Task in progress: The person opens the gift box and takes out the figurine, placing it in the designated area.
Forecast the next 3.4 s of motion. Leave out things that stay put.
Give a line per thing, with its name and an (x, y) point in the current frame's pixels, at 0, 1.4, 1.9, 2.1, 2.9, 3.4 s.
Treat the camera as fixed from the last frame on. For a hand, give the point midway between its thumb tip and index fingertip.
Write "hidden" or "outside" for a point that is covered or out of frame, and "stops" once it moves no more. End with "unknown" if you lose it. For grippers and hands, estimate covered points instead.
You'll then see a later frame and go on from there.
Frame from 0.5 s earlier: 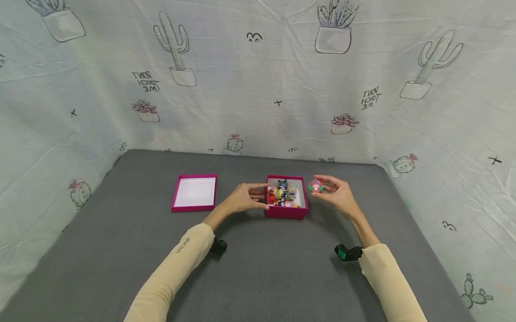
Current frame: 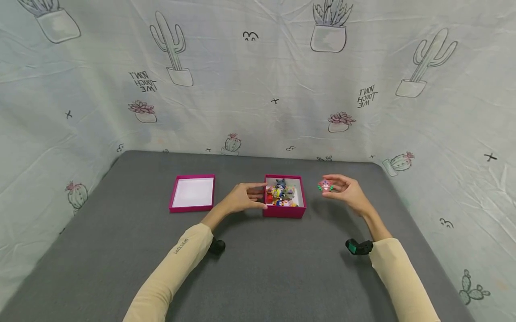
pink and green figurine: (325, 186) (313, 193) (319, 193) stops
right hand: (322, 188) (310, 195) (315, 195) (315, 196) (317, 196) (327, 188)

